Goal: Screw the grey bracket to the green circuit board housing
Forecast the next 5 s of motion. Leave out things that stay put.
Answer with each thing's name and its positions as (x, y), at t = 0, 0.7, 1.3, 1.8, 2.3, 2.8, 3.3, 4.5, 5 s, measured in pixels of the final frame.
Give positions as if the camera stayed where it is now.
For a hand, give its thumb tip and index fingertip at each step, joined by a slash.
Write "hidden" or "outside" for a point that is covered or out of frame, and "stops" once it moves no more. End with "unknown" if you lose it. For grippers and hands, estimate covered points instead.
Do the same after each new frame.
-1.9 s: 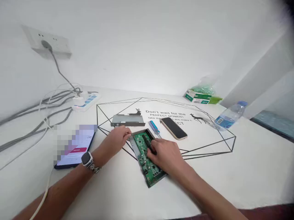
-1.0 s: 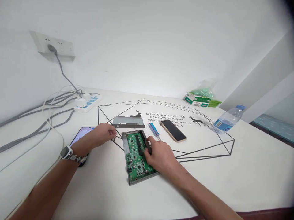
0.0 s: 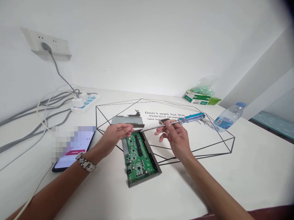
blue-handled screwdriver: (174, 123) (177, 124) (178, 108) (175, 105) (176, 101) (173, 99) (150, 107) (143, 108) (143, 108)
small dark screw: (133, 130) (137, 129) (135, 126) (133, 123) (134, 122) (134, 123) hidden hidden hidden
left hand: (133, 127)/(133, 128) (135, 128)/(136, 129) (133, 124)/(134, 124) (131, 123)/(131, 123) (132, 123)/(132, 124) (132, 123)/(133, 123) (135, 128)/(136, 129) (143, 127)/(142, 127) (143, 126)/(145, 128)
right hand: (167, 121)/(166, 125) (167, 122)/(163, 125) (162, 110)/(158, 116) (161, 104)/(158, 111) (160, 102)/(156, 109) (154, 105)/(149, 105) (142, 117)/(142, 123) (138, 119)/(141, 122) (140, 119)/(138, 119)

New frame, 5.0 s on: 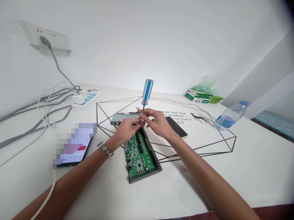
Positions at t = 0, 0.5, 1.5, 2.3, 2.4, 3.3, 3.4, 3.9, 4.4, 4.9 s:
blue-handled screwdriver: (144, 105) (147, 105) (147, 113) (154, 107) (150, 104) (134, 101) (134, 103) stops
left hand: (144, 124)/(146, 126) (146, 126)/(146, 125) (117, 136)/(116, 135) (125, 131)/(123, 135) (126, 131)/(123, 134) (130, 127)/(128, 130) (129, 129)/(127, 131) (129, 128)/(127, 132) (130, 129)/(129, 129) (134, 126)/(131, 123)
right hand: (141, 116)/(139, 116) (141, 114)/(141, 117) (136, 116)/(135, 120) (144, 109)/(141, 113) (140, 107)/(137, 113) (127, 107)/(130, 115) (126, 109)/(130, 116) (125, 110)/(129, 118) (125, 115)/(126, 121) (126, 114)/(131, 118)

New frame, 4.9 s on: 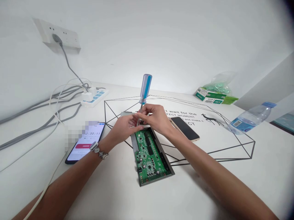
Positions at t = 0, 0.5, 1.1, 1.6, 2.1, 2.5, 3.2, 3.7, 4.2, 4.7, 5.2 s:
grey metal housing with green circuit board: (151, 155) (151, 155) (151, 155) (152, 156) (149, 163) (145, 155) stops
blue-handled screwdriver: (143, 102) (142, 102) (142, 102) (161, 88) (174, 79) (174, 103) (190, 114) (192, 116) (193, 115) (150, 95) (147, 101)
left hand: (144, 126)/(141, 123) (142, 124)/(141, 127) (141, 124)/(145, 126) (145, 135)/(143, 126) (158, 150)/(153, 142) (128, 128)/(126, 130) (142, 117)/(142, 121) (143, 118)/(143, 122) (142, 118)/(143, 121) (147, 125)/(148, 123) (145, 124)/(145, 125)
right hand: (137, 113)/(141, 117) (136, 115)/(137, 116) (138, 112)/(141, 117) (152, 94)/(150, 99) (165, 84)/(161, 89) (160, 108)/(166, 107) (181, 112)/(186, 115) (183, 112)/(187, 116) (180, 114)/(184, 115) (144, 102)/(146, 108) (142, 108)/(143, 112)

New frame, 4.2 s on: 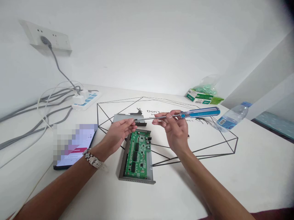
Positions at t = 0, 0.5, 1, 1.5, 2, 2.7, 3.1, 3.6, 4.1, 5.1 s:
blue-handled screwdriver: (178, 116) (139, 98) (137, 103) (138, 104) (138, 104) (138, 105) (139, 104) (139, 104) (137, 112) (167, 119)
left hand: (133, 119)/(134, 122) (138, 126)/(139, 124) (137, 125)/(137, 126) (138, 124)/(138, 128) (138, 125)/(141, 126) (140, 125)/(142, 125) (139, 124)/(141, 125) (138, 123)/(140, 128) (118, 114)/(118, 118) (134, 132)/(130, 133)
right hand: (167, 115)/(171, 116) (134, 105)/(136, 110) (133, 110)/(134, 114) (131, 113)/(131, 112) (133, 115)/(133, 118) (132, 114)/(134, 116) (134, 111)/(135, 115) (132, 110)/(140, 116) (126, 114)/(129, 115) (162, 115)/(163, 119)

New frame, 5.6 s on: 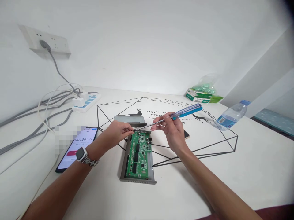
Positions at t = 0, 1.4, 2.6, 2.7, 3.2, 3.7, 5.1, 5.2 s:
blue-handled screwdriver: (170, 118) (155, 109) (150, 109) (152, 108) (153, 110) (153, 108) (140, 108) (140, 108)
small dark screw: (134, 130) (146, 136) hidden hidden hidden hidden hidden hidden
left hand: (135, 132)/(134, 134) (139, 134)/(138, 136) (151, 129)/(152, 133) (152, 130)/(152, 132) (151, 129)/(153, 132) (150, 128)/(153, 131) (137, 129)/(136, 135) (137, 130)/(137, 135)
right hand: (165, 114)/(165, 119) (150, 118)/(148, 122) (148, 120)/(145, 118) (148, 119)/(147, 121) (149, 109)/(148, 111) (150, 108)/(156, 115) (136, 109)/(137, 110) (136, 109)/(136, 111)

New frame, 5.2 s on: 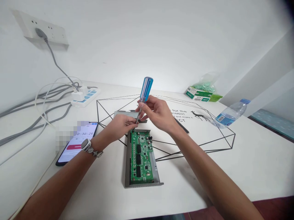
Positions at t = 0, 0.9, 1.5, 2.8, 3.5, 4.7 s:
grey metal housing with green circuit board: (142, 158) (142, 158) (142, 158) (154, 158) stops
blue-handled screwdriver: (142, 102) (140, 102) (161, 98) (169, 107) (166, 107) (156, 104)
left hand: (139, 125)/(138, 130) (139, 124)/(139, 128) (135, 148)/(130, 151) (139, 130)/(144, 132) (138, 131)/(143, 131) (149, 125)/(153, 127)
right hand: (139, 103)/(139, 105) (136, 101)/(143, 107) (160, 93)/(158, 100) (167, 106)/(165, 110) (164, 105)/(163, 110) (152, 102)/(154, 106)

